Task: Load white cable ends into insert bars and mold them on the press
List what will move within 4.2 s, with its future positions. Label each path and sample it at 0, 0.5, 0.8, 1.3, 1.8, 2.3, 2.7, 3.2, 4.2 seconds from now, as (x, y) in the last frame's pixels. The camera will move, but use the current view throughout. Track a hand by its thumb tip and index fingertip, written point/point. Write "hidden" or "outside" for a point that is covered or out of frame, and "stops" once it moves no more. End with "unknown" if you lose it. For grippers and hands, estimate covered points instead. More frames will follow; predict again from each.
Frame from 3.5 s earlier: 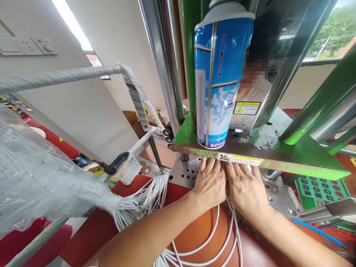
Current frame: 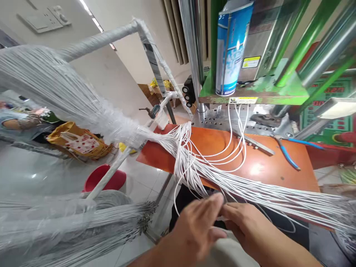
white cable with molded plug: (176, 202) (217, 197) (217, 194) (232, 200) (230, 203) (234, 202) (235, 205) (236, 200) (235, 182)
blue-handled cutting pliers: (290, 147) (287, 149) (290, 154) (244, 189) (241, 189) (239, 193) (245, 195) (248, 193) (248, 187)
left hand: (215, 223)/(212, 196) (218, 169)/(230, 172) (218, 167)/(223, 164) (224, 171)/(228, 171) (224, 175)/(230, 173) (230, 172)/(233, 173) (236, 171)/(231, 184) (234, 170)/(230, 184) (235, 172)/(234, 186)
right hand: (229, 218)/(222, 225) (279, 154)/(294, 157) (298, 159)/(302, 164) (250, 199)/(253, 210) (247, 199)/(248, 206) (248, 201)/(252, 220) (252, 204)/(254, 212) (256, 201)/(259, 212) (256, 193)/(258, 202)

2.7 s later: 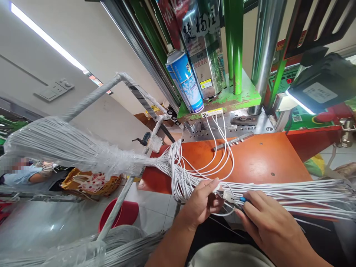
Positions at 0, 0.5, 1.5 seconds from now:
white cable with molded plug: (224, 214) (224, 208) (222, 189)
blue-handled cutting pliers: (238, 200) (244, 198) (247, 190)
right hand: (241, 208)/(246, 216) (244, 204)/(251, 216) (245, 196)/(250, 204)

